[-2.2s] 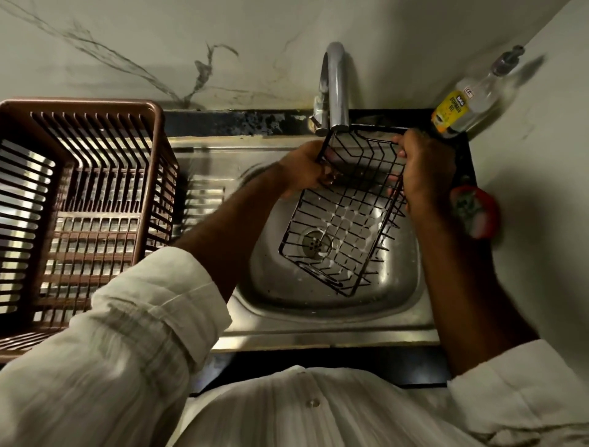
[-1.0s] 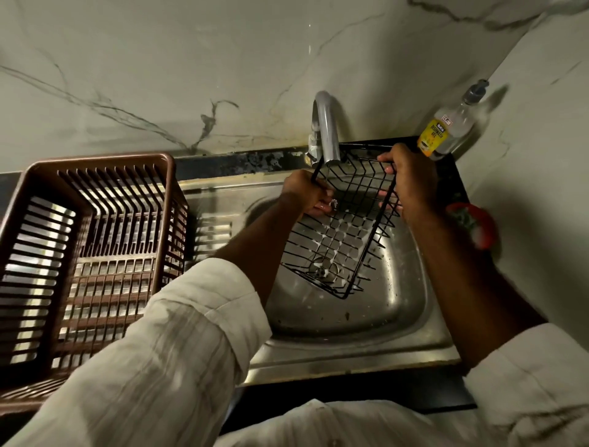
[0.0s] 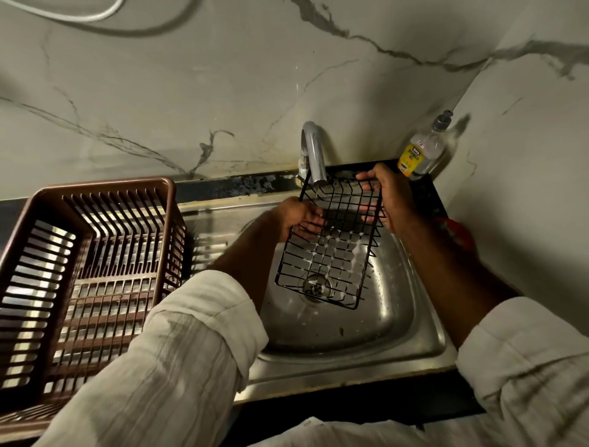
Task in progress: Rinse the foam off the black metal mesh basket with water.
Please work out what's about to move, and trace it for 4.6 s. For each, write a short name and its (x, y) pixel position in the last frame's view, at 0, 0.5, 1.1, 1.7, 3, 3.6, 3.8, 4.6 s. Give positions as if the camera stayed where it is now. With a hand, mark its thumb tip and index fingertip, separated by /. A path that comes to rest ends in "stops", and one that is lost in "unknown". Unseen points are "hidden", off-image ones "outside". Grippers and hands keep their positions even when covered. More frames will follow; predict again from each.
black wire mesh basket: (332, 240) (332, 239) (330, 236) (332, 237) (336, 237) (333, 231) (335, 229) (341, 225)
left hand: (310, 222)/(321, 217) (309, 212)/(318, 214) (304, 205)/(319, 209) (315, 214)/(324, 218) (315, 213)/(323, 211) (312, 217)/(319, 212) (312, 218)/(322, 207) (319, 198)/(314, 197)
right hand: (371, 171)/(355, 177) (368, 172)/(353, 176) (368, 168)/(351, 173) (373, 171)/(355, 176) (371, 172)/(356, 175) (370, 170)/(357, 177) (372, 168)/(360, 176) (384, 161)/(375, 175)

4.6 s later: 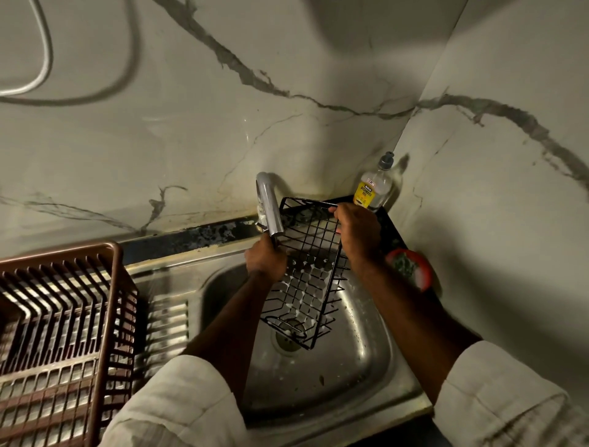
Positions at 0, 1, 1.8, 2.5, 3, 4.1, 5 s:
black wire mesh basket: (306, 271) (306, 265) (311, 265) (316, 261) (314, 263) (313, 257) (317, 259)
left hand: (280, 244)/(276, 243) (281, 231)/(279, 247) (286, 252)/(296, 253) (295, 236)/(295, 240) (292, 229)/(291, 247) (290, 231)/(289, 246) (295, 231)/(295, 243)
right hand: (337, 206)/(331, 218) (343, 205)/(329, 205) (352, 208)/(342, 207) (357, 206)/(346, 206) (358, 207)/(346, 204) (357, 202)/(346, 200) (360, 205)/(349, 198)

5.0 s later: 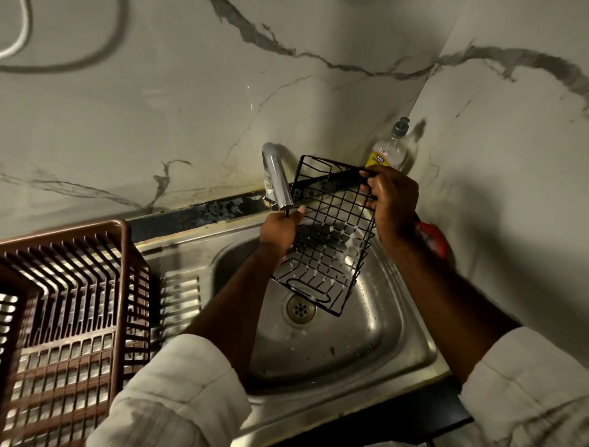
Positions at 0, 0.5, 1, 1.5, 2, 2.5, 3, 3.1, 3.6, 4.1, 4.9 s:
black wire mesh basket: (328, 232) (333, 219) (327, 221) (331, 212) (335, 210) (346, 197) (347, 198) (348, 196) (334, 205) stops
left hand: (304, 205)/(304, 217) (290, 231)/(289, 217) (299, 221)/(296, 232) (289, 231)/(284, 227) (285, 230)/(289, 229) (296, 222)/(298, 219) (309, 248)/(319, 232) (309, 252)/(311, 226) (280, 216)/(290, 227) (277, 231)/(289, 231) (290, 227)/(282, 235)
right hand: (373, 175)/(362, 167) (383, 166)/(372, 170) (374, 165)/(363, 163) (383, 169)/(374, 172) (387, 169)/(379, 177) (407, 161)/(400, 166) (405, 168)/(404, 168) (407, 172)/(405, 173) (394, 183)/(387, 190) (378, 172)/(371, 173) (380, 190)/(375, 188)

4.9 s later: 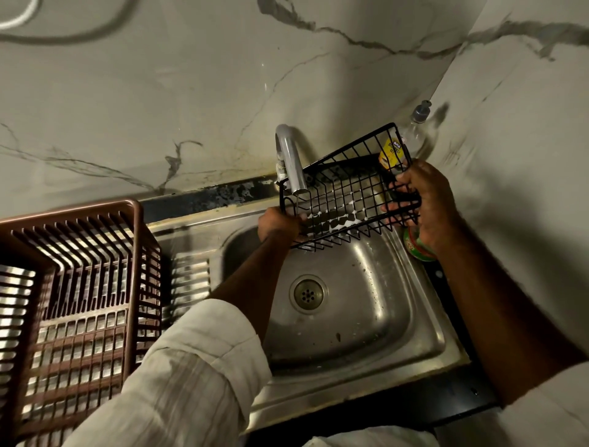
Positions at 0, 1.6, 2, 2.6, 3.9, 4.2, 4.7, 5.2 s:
black wire mesh basket: (350, 192) (334, 213) (333, 213) (339, 226) (329, 239) (328, 234) (324, 233) (327, 229)
right hand: (397, 176)/(391, 174) (389, 205)/(388, 205) (385, 197)/(382, 192) (385, 235)/(379, 232) (354, 209)/(346, 216) (350, 204)/(348, 211) (344, 202)/(345, 205) (348, 200)/(348, 206)

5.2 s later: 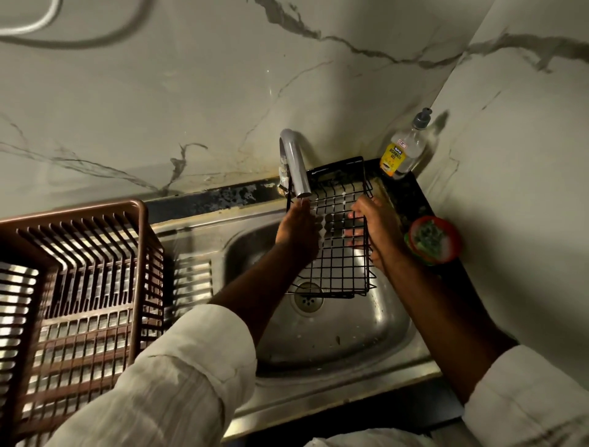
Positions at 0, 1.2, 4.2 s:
left hand: (322, 240)/(320, 214) (307, 224)/(318, 181) (256, 184)/(299, 202)
right hand: (350, 204)/(351, 209) (363, 210)/(354, 216) (339, 196)/(325, 191)

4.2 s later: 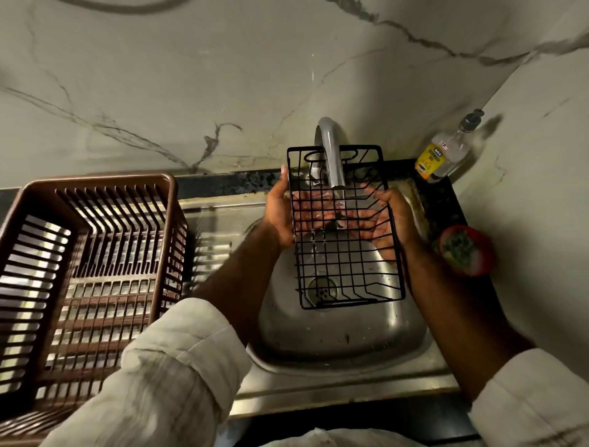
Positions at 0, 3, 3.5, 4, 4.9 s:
black wire mesh basket: (344, 229) (325, 230) (345, 218) (347, 218) (361, 238)
left hand: (288, 171)/(328, 194) (289, 197)/(303, 216) (294, 176)/(330, 205) (310, 188)/(336, 214) (336, 201)/(337, 206)

